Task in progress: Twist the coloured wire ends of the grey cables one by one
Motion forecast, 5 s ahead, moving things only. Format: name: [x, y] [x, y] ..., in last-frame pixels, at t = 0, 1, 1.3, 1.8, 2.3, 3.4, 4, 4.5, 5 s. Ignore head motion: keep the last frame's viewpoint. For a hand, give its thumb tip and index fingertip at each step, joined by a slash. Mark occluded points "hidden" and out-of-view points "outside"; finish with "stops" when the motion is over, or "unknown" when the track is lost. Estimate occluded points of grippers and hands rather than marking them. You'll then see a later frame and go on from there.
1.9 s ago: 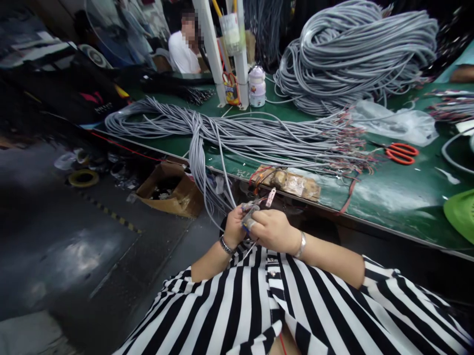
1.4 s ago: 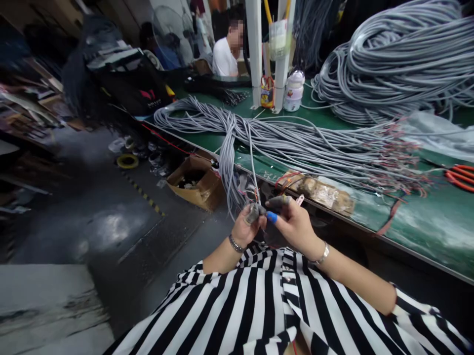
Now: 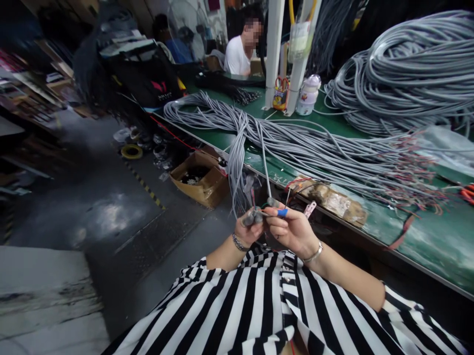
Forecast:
grey cable with coloured wire ends: [266, 173] [269, 179] [270, 184] [263, 172] [263, 173] [268, 177] [260, 176] stops
left hand: [250, 206]/[255, 220] [266, 224]/[271, 229] [284, 250]/[286, 246] [294, 221]/[294, 221] [299, 218]/[297, 218] [288, 236]/[287, 238] [293, 224]/[292, 224] [297, 222]/[296, 223] [294, 229]/[294, 229]
right hand: [278, 207]/[281, 211] [282, 229]/[278, 230] [306, 233]/[309, 240] [318, 203]/[314, 220] [316, 200]/[312, 214] [323, 206]/[311, 220] [320, 202]/[310, 217] [319, 201]/[307, 215] [322, 198]/[307, 210]

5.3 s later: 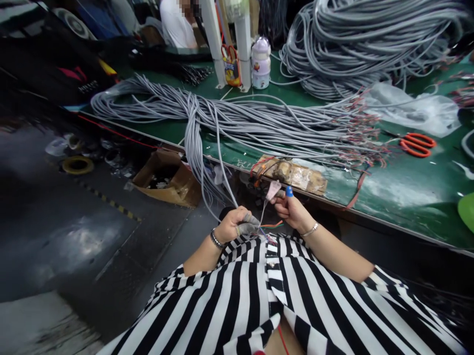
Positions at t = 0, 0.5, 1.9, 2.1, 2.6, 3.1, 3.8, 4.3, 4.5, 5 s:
grey cable with coloured wire ends: [223, 173] [209, 175] [210, 171] [208, 171] [215, 171] [217, 171] [222, 172] [219, 161] stops
left hand: [256, 227]/[258, 227] [256, 224]/[254, 224] [249, 207]/[250, 204] [252, 215]/[255, 208] [256, 221]/[259, 216] [241, 221]/[244, 220] [259, 232]/[266, 231] [251, 208]/[255, 204] [257, 205]/[261, 202] [262, 202]/[264, 200]
right hand: [285, 186]/[275, 201] [263, 220]/[261, 214] [273, 223]/[266, 209] [273, 214]/[269, 213] [275, 223]/[279, 232] [255, 224]/[244, 210] [270, 218]/[269, 212] [291, 190]/[289, 201] [282, 187]/[275, 200] [279, 180]/[274, 193]

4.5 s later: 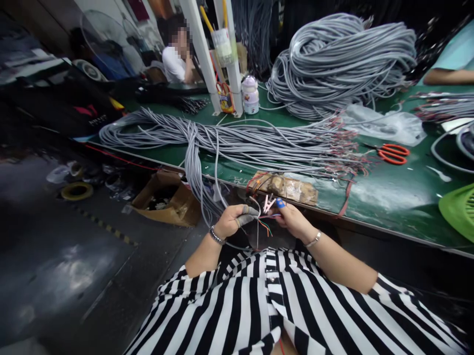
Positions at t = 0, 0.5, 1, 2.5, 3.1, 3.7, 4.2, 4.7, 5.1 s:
grey cable with coloured wire ends: [216, 177] [216, 177] [217, 177] [215, 181] [215, 167] hidden hidden hidden hidden
grey cable with coloured wire ends: hidden hidden hidden hidden hidden [235, 172] [210, 194] [210, 187] [199, 180]
left hand: [254, 218]/[258, 215] [259, 215]/[261, 213] [262, 219]/[264, 217] [252, 236]/[253, 233] [249, 173]/[256, 164] [289, 225]/[288, 224] [246, 228]/[246, 231] [243, 217]/[245, 224] [217, 212]/[225, 217]
right hand: [276, 200]/[271, 213] [273, 193]/[270, 206] [273, 194]/[271, 207] [275, 197]/[270, 215] [305, 188]/[302, 197] [305, 190]/[300, 190] [282, 217]/[277, 216] [255, 231]/[251, 229] [235, 221]/[232, 218]

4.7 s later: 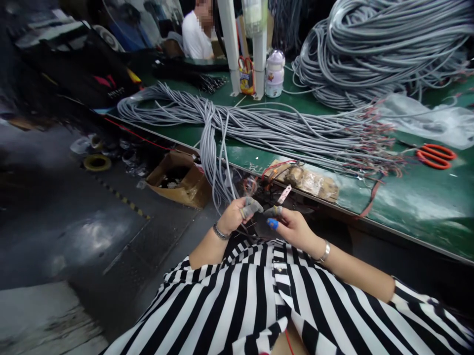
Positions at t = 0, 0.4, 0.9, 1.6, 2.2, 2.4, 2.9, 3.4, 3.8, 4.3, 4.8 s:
grey cable with coloured wire ends: [227, 170] [217, 161] [224, 168] [219, 166] [219, 165] [219, 165] [220, 166] [214, 175] [214, 175] [217, 177] [218, 166]
left hand: [258, 205]/[258, 212] [233, 196]/[240, 202] [252, 207]/[255, 208] [238, 201]/[235, 200] [227, 196]/[232, 199] [216, 200]/[225, 206] [247, 214]/[251, 216] [247, 227]/[251, 222] [254, 223]/[252, 219] [263, 222]/[260, 221] [244, 202]/[248, 203]
right hand: [269, 220]/[265, 218] [250, 207]/[247, 204] [244, 198]/[250, 189] [246, 202]/[252, 192] [250, 199]/[254, 194] [252, 199]/[256, 193] [255, 197]/[258, 194] [257, 206]/[257, 203] [274, 211]/[275, 219] [282, 223]/[273, 223] [271, 239]/[268, 244]

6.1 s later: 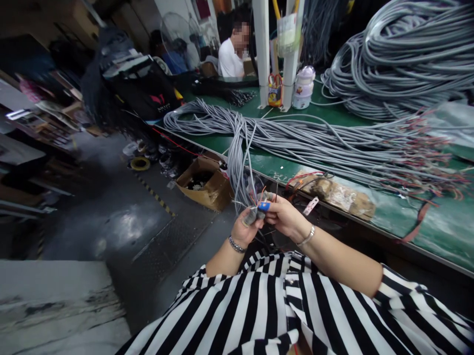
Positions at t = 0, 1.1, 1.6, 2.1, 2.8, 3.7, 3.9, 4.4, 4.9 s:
left hand: [253, 205]/[258, 214] [243, 202]/[247, 215] [263, 227]/[266, 232] [287, 224]/[290, 221] [299, 216]/[297, 214] [297, 228]/[298, 227] [291, 239]/[292, 238] [292, 232]/[294, 229] [297, 221]/[298, 219]
right hand: [258, 207]/[264, 203] [269, 217]/[268, 212] [274, 226]/[272, 230] [333, 217]/[330, 232] [313, 197]/[311, 210] [325, 200]/[312, 210] [330, 201]/[319, 215] [324, 207]/[314, 222] [318, 198]/[315, 210]

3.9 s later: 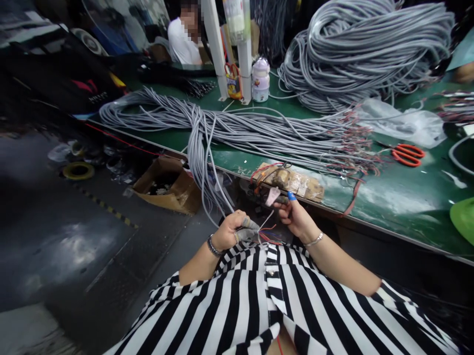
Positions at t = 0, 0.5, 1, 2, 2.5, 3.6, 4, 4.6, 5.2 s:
left hand: [255, 232]/[257, 231] [255, 225]/[258, 221] [261, 214]/[262, 211] [251, 228]/[254, 224] [258, 227]/[258, 223] [251, 222]/[253, 216] [251, 218]/[251, 212] [234, 218]/[239, 216] [247, 239]/[255, 237]
right hand: [288, 190]/[281, 204] [283, 196]/[277, 211] [277, 189]/[277, 199] [282, 193]/[273, 208] [274, 216]/[273, 208] [275, 228]/[268, 212] [268, 226]/[273, 233] [260, 219]/[249, 209] [276, 212]/[280, 219]

